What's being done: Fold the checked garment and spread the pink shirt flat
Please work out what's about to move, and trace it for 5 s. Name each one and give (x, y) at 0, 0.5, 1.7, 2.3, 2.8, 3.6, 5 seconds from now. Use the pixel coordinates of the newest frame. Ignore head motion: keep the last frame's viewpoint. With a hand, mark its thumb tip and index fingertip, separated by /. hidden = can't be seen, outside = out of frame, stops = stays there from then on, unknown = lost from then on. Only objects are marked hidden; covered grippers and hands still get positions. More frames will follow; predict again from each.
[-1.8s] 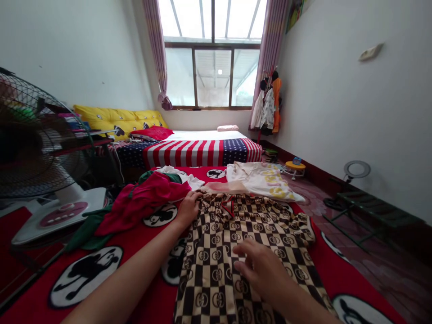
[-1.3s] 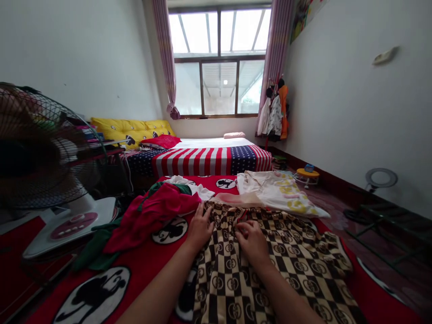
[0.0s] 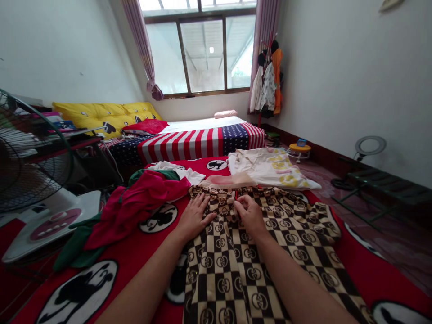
brown checked and orange garment: (257, 252) (256, 259) (270, 321) (268, 319) (264, 313) (262, 260) outside
left hand: (215, 213)/(210, 196) (215, 212)/(215, 198) (196, 275)/(188, 277) (182, 284)/(184, 262) (193, 284)/(199, 270) (242, 231)/(237, 212) (237, 230)/(236, 214)
right hand: (235, 200)/(235, 203) (228, 208)/(225, 196) outside outside outside (314, 220)/(320, 222) unknown

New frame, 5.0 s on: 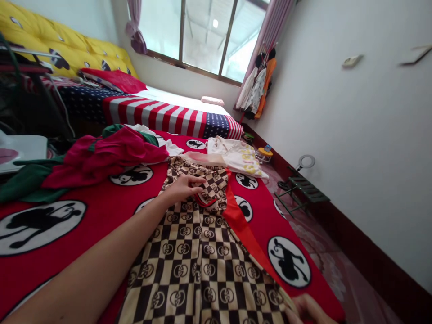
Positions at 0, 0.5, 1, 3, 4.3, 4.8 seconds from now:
brown checked and orange garment: (203, 248) (192, 232) (189, 246) (185, 260) (183, 238) (193, 217)
left hand: (205, 190)/(206, 182) (206, 162)/(208, 158) (189, 166)/(190, 161) (145, 289)/(166, 269) (169, 208)/(172, 192) (192, 207)/(196, 189)

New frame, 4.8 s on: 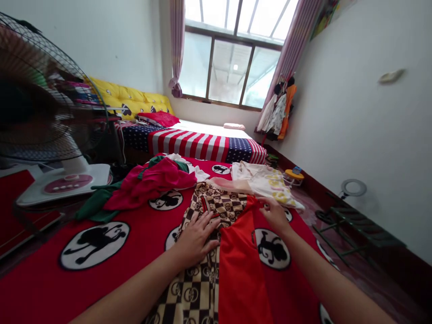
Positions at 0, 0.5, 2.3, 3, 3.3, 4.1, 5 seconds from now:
brown checked and orange garment: (219, 252) (221, 240) (211, 301) (224, 304) (231, 307) (218, 270) (215, 269)
left hand: (219, 240)/(223, 220) (216, 242)/(221, 220) outside unknown
right hand: (260, 209)/(255, 201) (249, 191)/(250, 194) outside unknown

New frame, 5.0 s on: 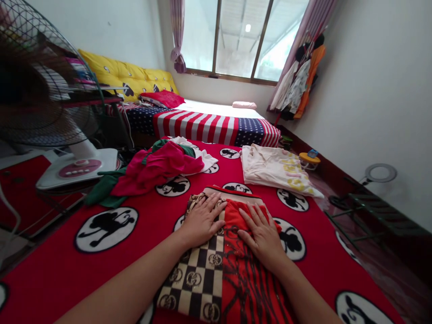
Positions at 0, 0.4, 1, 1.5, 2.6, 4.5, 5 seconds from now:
brown checked and orange garment: (224, 257) (223, 260) (227, 246) (223, 236) (261, 286) (278, 160) (272, 160)
left hand: (224, 221)/(228, 203) (209, 210)/(214, 209) (178, 292)/(198, 281) (186, 189)/(203, 185) (225, 214)/(222, 199) (241, 194)/(246, 191) (242, 193)/(246, 191)
right hand: (238, 230)/(239, 210) (248, 252)/(244, 231) (266, 303)/(245, 290) (237, 276)/(224, 242) (301, 264)/(291, 253) (267, 173)/(269, 161) (269, 164)/(272, 159)

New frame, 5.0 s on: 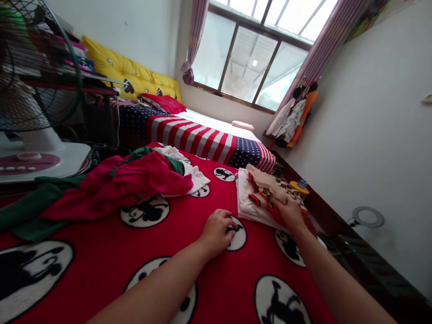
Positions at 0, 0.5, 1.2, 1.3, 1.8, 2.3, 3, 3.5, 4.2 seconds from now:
brown checked and orange garment: (273, 193) (275, 195) (272, 199) (271, 198) (272, 199) (272, 200) (274, 202) (276, 201) (281, 206)
left hand: (234, 232)/(239, 229) (234, 231)/(239, 229) (234, 231)/(239, 228) (234, 231)/(239, 228) (234, 230)/(238, 229) (234, 230)/(238, 228) (234, 230)/(239, 228) (234, 228)/(239, 227) (220, 250)/(219, 241)
right hand: (270, 197)/(273, 191) (278, 186)/(272, 189) (273, 208)/(269, 204) (275, 204)/(274, 197) (258, 207)/(260, 203) (269, 193)/(267, 197) (251, 203)/(250, 190) (259, 205)/(260, 195) (224, 265)/(221, 258)

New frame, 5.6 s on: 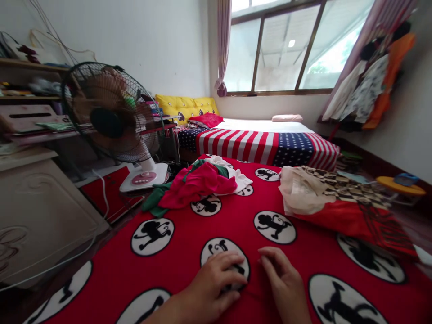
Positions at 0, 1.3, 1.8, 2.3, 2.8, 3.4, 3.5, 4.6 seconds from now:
pink shirt: (197, 184) (197, 184) (199, 183) (200, 210) (216, 226) (220, 232) (220, 232) (187, 292)
dark green garment: (157, 198) (157, 198) (157, 198) (157, 198) (157, 198) (207, 166) (206, 164) (189, 180)
left hand: (236, 297)/(248, 286) (240, 292)/(249, 281) (204, 183)/(202, 165) (238, 249)/(246, 232) (204, 183)/(197, 160) (225, 174)/(224, 163) (224, 177)/(225, 170) (181, 233)/(175, 202)
right hand: (263, 256)/(260, 254) (259, 255)/(259, 251) (260, 254)/(257, 252) (273, 251)/(265, 240) (247, 264)/(253, 233) (246, 265)/(245, 239) (246, 264)/(246, 238) outside

